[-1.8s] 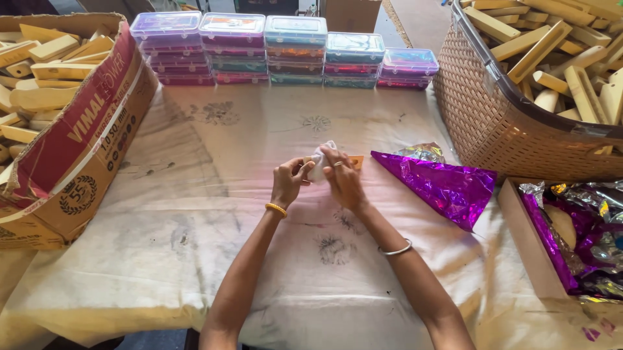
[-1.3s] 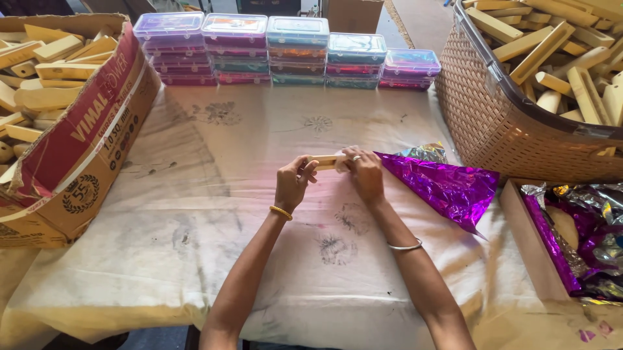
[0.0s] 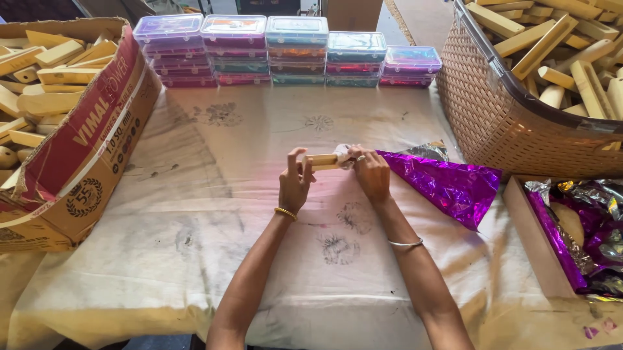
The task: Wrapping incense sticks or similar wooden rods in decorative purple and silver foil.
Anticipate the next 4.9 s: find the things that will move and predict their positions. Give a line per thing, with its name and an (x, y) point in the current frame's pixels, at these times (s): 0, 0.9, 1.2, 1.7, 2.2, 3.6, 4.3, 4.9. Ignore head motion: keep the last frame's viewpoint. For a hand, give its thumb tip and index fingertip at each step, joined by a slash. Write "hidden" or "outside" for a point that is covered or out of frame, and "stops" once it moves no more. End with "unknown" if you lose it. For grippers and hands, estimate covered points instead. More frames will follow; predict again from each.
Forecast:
small white wiping cloth: (345, 156) (323, 164) (346, 157) (340, 159) (326, 162) (332, 158) stops
left hand: (309, 159)/(304, 150) (313, 161)/(312, 156) (309, 158)/(309, 154) (311, 159)/(310, 157) (312, 160)/(311, 157) (313, 161)/(311, 152) (323, 170)/(316, 147) (319, 167)/(319, 145)
right hand: (356, 159)/(352, 150) (333, 166)/(326, 164) (341, 159)/(341, 155) (337, 161)/(337, 160) (330, 168)/(327, 162) (327, 171)/(330, 146) (331, 167)/(329, 149) (327, 166)/(328, 151)

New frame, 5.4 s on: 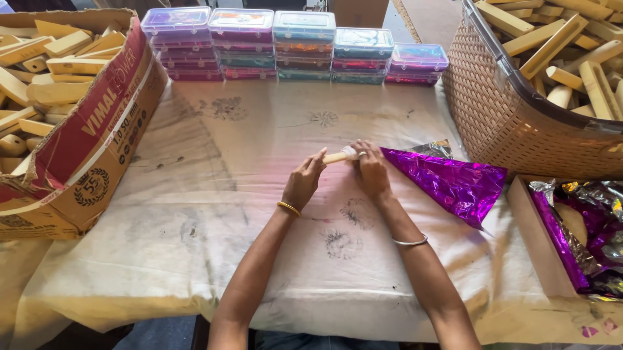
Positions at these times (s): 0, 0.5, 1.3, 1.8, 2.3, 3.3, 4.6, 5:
small white wiping cloth: (350, 153) (357, 154) (350, 159) (343, 156) (370, 147) (323, 159) (319, 160) (334, 153)
left hand: (324, 165)/(326, 148) (322, 167)/(329, 154) (320, 167)/(327, 149) (316, 170)/(335, 149) (333, 177)/(342, 158) (313, 156)/(315, 157) (319, 172)/(317, 157) (324, 170)/(319, 157)
right hand: (355, 156)/(355, 143) (350, 154)/(347, 154) (348, 158)/(346, 156) (330, 166)/(332, 161) (377, 142)/(363, 149) (323, 170)/(321, 165) (326, 171)/(322, 159) (344, 164)/(340, 156)

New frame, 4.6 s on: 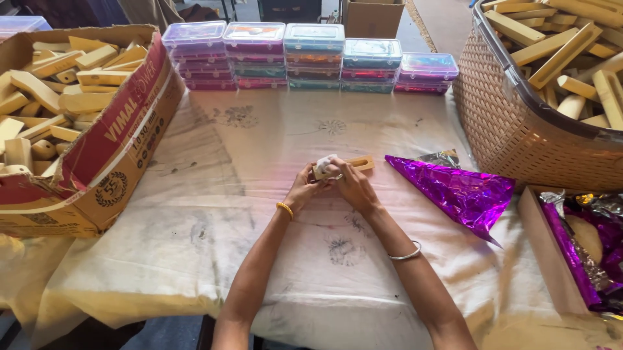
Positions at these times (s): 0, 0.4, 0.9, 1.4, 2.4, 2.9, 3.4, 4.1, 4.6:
small white wiping cloth: (326, 165) (342, 158) (356, 155) (342, 158) (336, 157) (367, 150) (322, 168) (337, 165) (325, 176)
left hand: (327, 177)/(325, 162) (331, 176)/(326, 162) (332, 181)/(326, 164) (332, 178)/(325, 164) (315, 162)/(322, 162) (325, 173)/(325, 163) (317, 171)/(316, 161) (315, 170)/(311, 160) (310, 171)/(312, 150)
right hand: (333, 176)/(328, 164) (351, 169)/(347, 161) (358, 165)/(359, 159) (345, 172)/(338, 163) (339, 172)/(333, 156) (366, 160)/(371, 147) (325, 175)/(321, 161) (336, 167)/(332, 157) (319, 186)/(314, 168)

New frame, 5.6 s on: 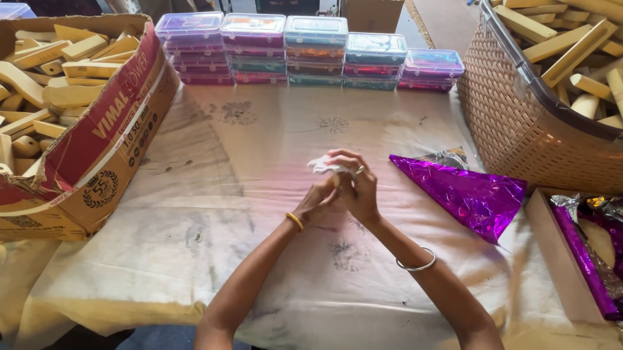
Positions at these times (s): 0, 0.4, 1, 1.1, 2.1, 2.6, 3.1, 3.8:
slotted wooden incense holder: (336, 185) (346, 184) (344, 181) (343, 182) (341, 166) (341, 164) (346, 168) (348, 165)
small white wiping cloth: (326, 164) (358, 164) (366, 161) (363, 166) (362, 155) (338, 161) (356, 158) (348, 157)
left hand: (343, 188)/(345, 177) (339, 187)/(332, 183) (330, 175)/(321, 168) (327, 173)/(318, 168) (328, 179)/(323, 160) (327, 180)/(322, 162) (331, 185)/(327, 164) (333, 184)/(327, 163)
right hand: (339, 172)/(330, 161) (360, 165)/(358, 160) (368, 154)/(374, 157) (358, 164)/(366, 163) (363, 167)/(364, 159) (342, 180)/(338, 168) (356, 167)/(360, 159) (343, 176)/(352, 155)

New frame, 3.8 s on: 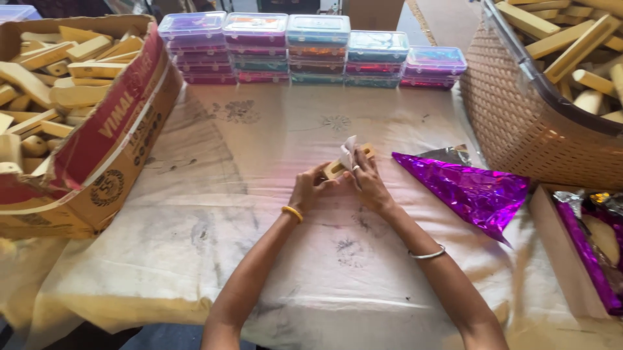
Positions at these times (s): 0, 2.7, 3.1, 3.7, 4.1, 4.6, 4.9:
slotted wooden incense holder: (349, 161) (294, 144) stops
small white wiping cloth: (349, 153) (375, 168) (375, 168) (375, 168) (375, 168) (371, 146) (340, 150)
slotted wooden incense holder: hidden outside outside (392, 108) (351, 152) (337, 156) (340, 159)
right hand: (345, 172)/(354, 151) (619, 90)/(592, 54) (611, 83)/(615, 80) (403, 109)/(417, 98) (371, 151)/(380, 139) (379, 146)/(383, 134) (347, 162)/(340, 151)

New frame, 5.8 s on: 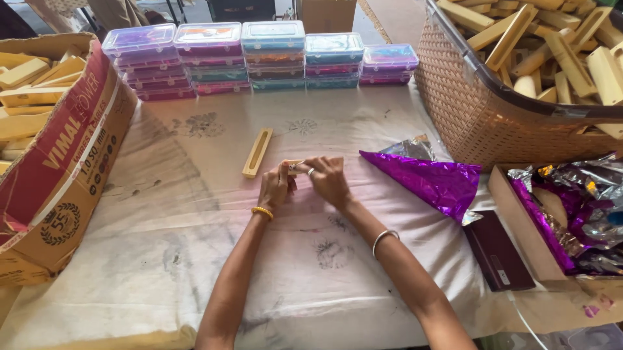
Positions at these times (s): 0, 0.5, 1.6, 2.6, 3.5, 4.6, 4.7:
small white wiping cloth: (301, 167) (319, 159) (300, 157) (295, 162) (325, 161) (298, 174) (294, 180)
left hand: (287, 159)/(296, 173) (290, 160)/(298, 179) (280, 158)/(291, 168) (293, 165)/(298, 177) (297, 169)/(290, 155) (270, 156)/(294, 158) (272, 156)/(293, 158)
right hand: (306, 169)/(299, 167) (334, 156)/(326, 150) (310, 165)/(306, 151) (309, 168)/(299, 155) (339, 155)/(335, 139) (290, 182)/(280, 167) (295, 182)/(283, 168)

